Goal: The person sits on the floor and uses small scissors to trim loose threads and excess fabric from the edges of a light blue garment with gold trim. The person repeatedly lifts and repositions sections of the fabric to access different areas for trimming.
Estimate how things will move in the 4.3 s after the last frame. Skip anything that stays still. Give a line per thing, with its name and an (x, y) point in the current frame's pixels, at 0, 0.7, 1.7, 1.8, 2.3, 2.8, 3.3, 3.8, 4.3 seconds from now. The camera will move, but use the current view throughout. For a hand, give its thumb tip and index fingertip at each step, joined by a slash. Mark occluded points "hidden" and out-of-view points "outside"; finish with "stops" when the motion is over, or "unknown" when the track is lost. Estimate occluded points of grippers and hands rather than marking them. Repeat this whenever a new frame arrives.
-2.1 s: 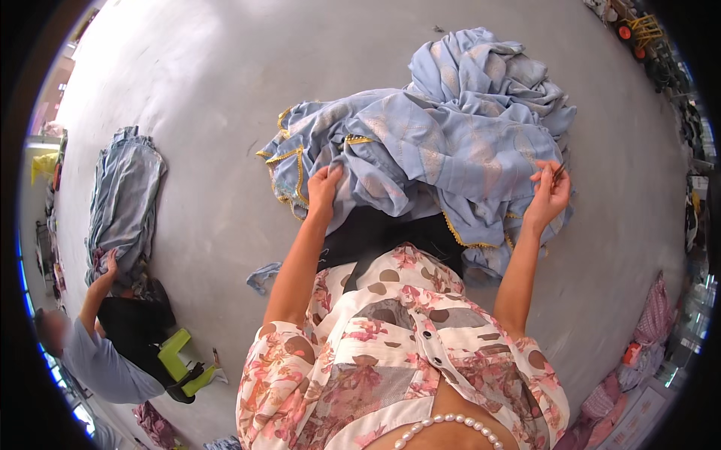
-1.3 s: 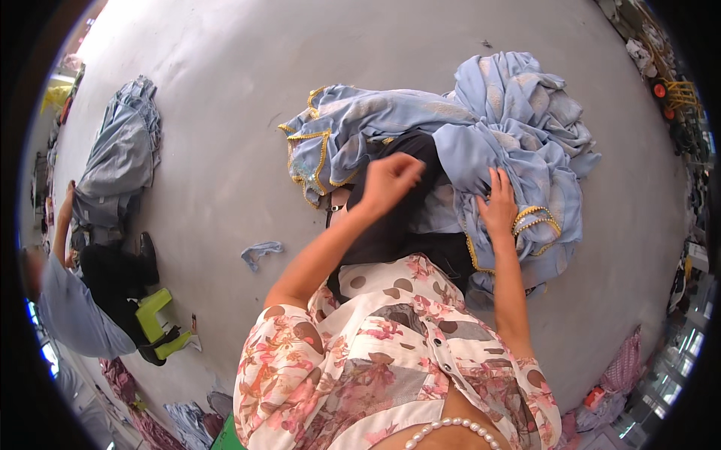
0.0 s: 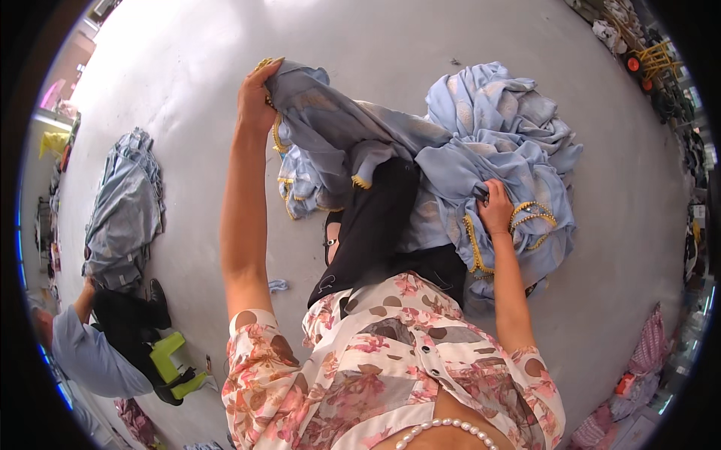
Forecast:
light blue garment with gold trim: (451, 163) (455, 197) (451, 210) (448, 206) (453, 211) (460, 216) (466, 211) (459, 210) (459, 210)
small black thread scissors: (482, 196) (507, 224) (409, 249) (423, 244) (450, 269) (476, 261) (486, 261) (451, 255) (446, 255)
left hand: (274, 60)/(283, 56) (432, 294)/(435, 287) (388, 238)/(380, 230) (386, 241)/(378, 233) (388, 241)/(389, 233) (432, 269)/(427, 273) (454, 265)/(460, 257) (435, 236)/(437, 238) (437, 235)/(439, 238)
right hand: (481, 196)/(486, 183) (497, 227)/(494, 223) (414, 251)/(421, 246) (419, 242)/(424, 243) (436, 275)/(452, 275) (455, 263)/(450, 268) (462, 256)/(465, 252) (446, 260)/(458, 254) (439, 257)/(452, 253)

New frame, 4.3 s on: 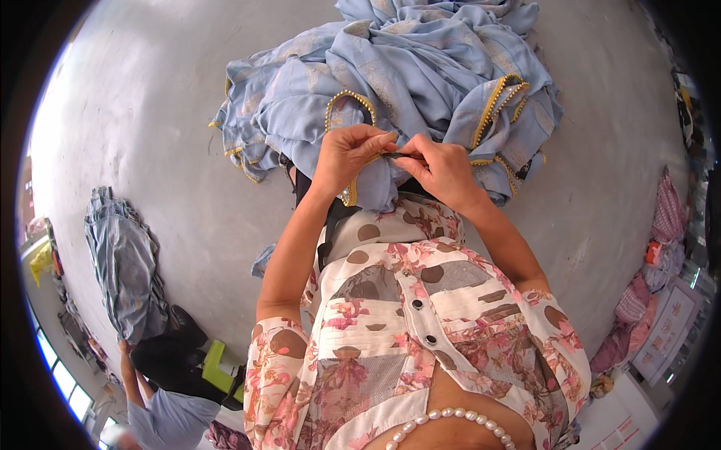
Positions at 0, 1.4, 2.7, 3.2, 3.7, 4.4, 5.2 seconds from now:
light blue garment with gold trim: (400, 99) (382, 130) (411, 96) (400, 110) (404, 90) (403, 105) (391, 95)
small black thread scissors: (403, 155) (372, 102) hidden (400, 83) (419, 114) (295, 274) (352, 137)
left hand: (384, 137)/(390, 139) (206, 241)/(206, 244) (262, 193)/(265, 191) (247, 238)/(247, 239) (370, 136)/(371, 122) (336, 152)/(339, 146) (321, 151)/(317, 136)
right hand: (396, 161)/(410, 151) (362, 109)/(372, 90) (547, 104)/(549, 94) (385, 89)/(388, 81) (400, 129)/(405, 129) (291, 248)/(268, 227) (342, 147)/(345, 137)

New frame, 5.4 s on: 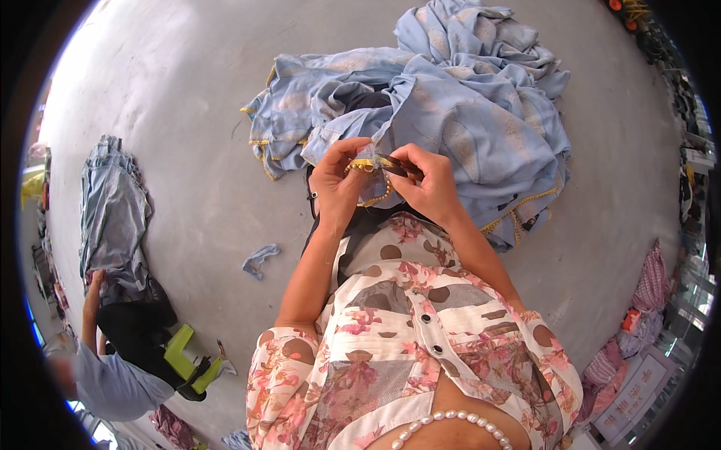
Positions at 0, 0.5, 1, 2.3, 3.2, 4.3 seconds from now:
light blue garment with gold trim: (437, 129) (441, 122) (446, 118) (448, 116) (450, 121) (448, 125)
small black thread scissors: (397, 168) (426, 168) (439, 147) (447, 149) (426, 159) (408, 170)
left hand: (365, 161)/(364, 143) (382, 167)/(385, 150) (399, 164)/(404, 152) (394, 163)/(402, 157) (403, 168)/(402, 162) (374, 140)/(379, 140)
right hand: (388, 176)/(391, 164) (396, 177)/(398, 149) (411, 147)/(415, 152) (431, 155)/(441, 148) (419, 167)/(431, 157) (388, 174)/(406, 160)

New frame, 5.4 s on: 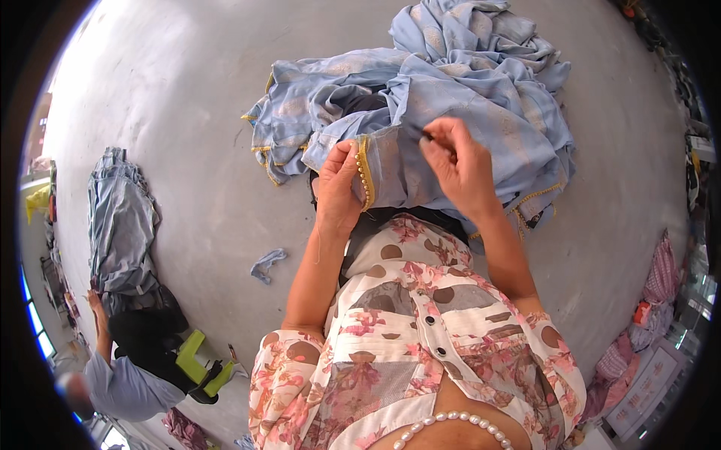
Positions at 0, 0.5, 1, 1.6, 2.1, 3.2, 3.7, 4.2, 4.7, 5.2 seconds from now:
light blue garment with gold trim: (439, 110) (441, 119) (455, 102) (423, 132) (417, 129) (409, 111) (406, 102) (410, 116) (412, 123) (412, 124)
small black thread scissors: (428, 136) (404, 147) (423, 126) (318, 309) (359, 153) (439, 139) (430, 126) (375, 149) (365, 157) (367, 156)
left hand: (353, 149)/(358, 146) (362, 150)/(371, 147) (360, 151)/(364, 150) (284, 114)/(295, 103) (307, 121)/(318, 112) (316, 150)/(327, 138) (327, 153)/(338, 144) (312, 148)/(328, 143) (323, 153)/(341, 148) (323, 156)/(341, 147)
right hand: (420, 132)/(433, 118) (396, 155)/(414, 145) (405, 130)/(408, 112) (318, 295)/(300, 278) (331, 152)/(339, 158) (414, 146)/(410, 162) (413, 137)/(408, 157) (369, 159)/(380, 142) (358, 165)/(368, 154) (362, 159)/(373, 151)

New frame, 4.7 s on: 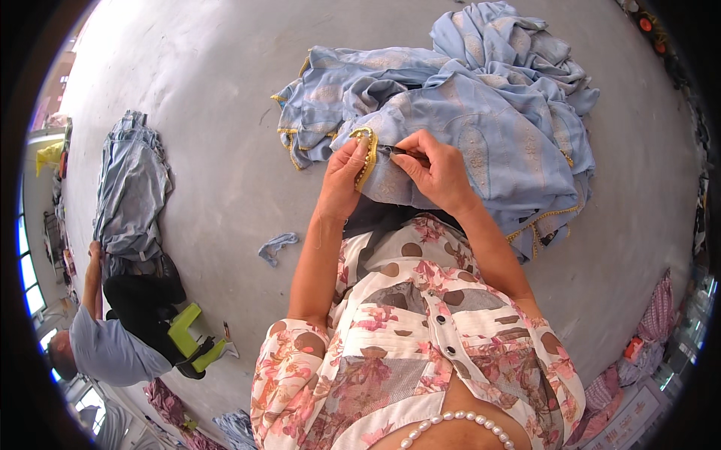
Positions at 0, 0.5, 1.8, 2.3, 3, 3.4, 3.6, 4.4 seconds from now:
light blue garment with gold trim: (451, 126) (451, 127) (452, 126) (452, 125) (455, 127) (461, 107) (467, 125) (467, 140)
small black thread scissors: (401, 152) (403, 151) (398, 158) (407, 149) (401, 157) (444, 126) (435, 155) (568, 160)
left hand: (360, 142)/(378, 139) (359, 144)/(377, 139) (351, 148)/(369, 137) (351, 149)/(371, 138) (358, 152)/(374, 142) (397, 171)/(396, 164) (436, 206)/(434, 195) (337, 141)/(341, 127)
right hand: (394, 158)/(404, 149) (398, 153)/(410, 147) (394, 167)/(408, 153) (402, 159)/(413, 146) (395, 166)/(412, 155) (431, 144)/(432, 126) (427, 156)/(427, 148) (556, 153)/(556, 146)

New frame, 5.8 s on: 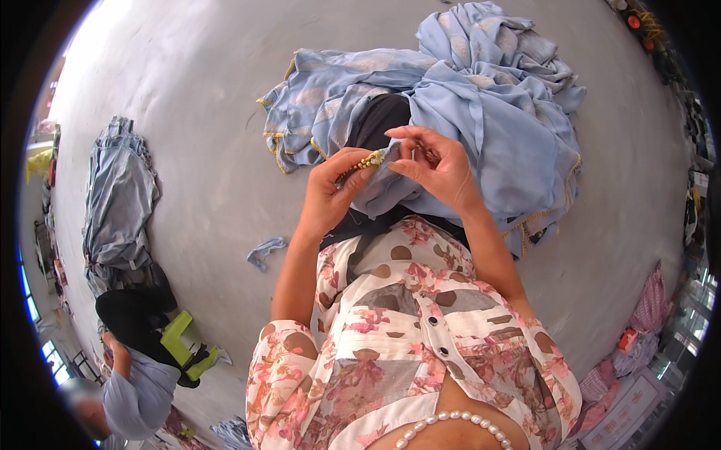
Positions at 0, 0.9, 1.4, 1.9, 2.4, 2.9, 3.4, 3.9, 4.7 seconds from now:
light blue garment with gold trim: (467, 129) (467, 129) (468, 127) (482, 141) (461, 152) (469, 151) (478, 151) (483, 156) (466, 165)
small black thread scissors: (426, 151) (409, 154) (435, 145) (434, 116) (507, 94) (517, 104) (530, 220) (546, 219) (461, 235)
left hand: (370, 170)/(374, 159) (368, 166)/(376, 154) (350, 142)/(360, 133) (372, 123)/(372, 121) (359, 126)/(361, 121) (399, 133)/(404, 133) (439, 131)/(445, 116) (458, 186)/(453, 185) (420, 216)/(416, 214)
right hand: (393, 165)/(394, 138) (402, 162)/(414, 149) (403, 155)/(409, 139) (416, 126)/(418, 125) (491, 99)/(490, 97) (514, 103)/(508, 100) (544, 193)/(543, 191) (527, 206)/(538, 196) (456, 235)/(461, 225)

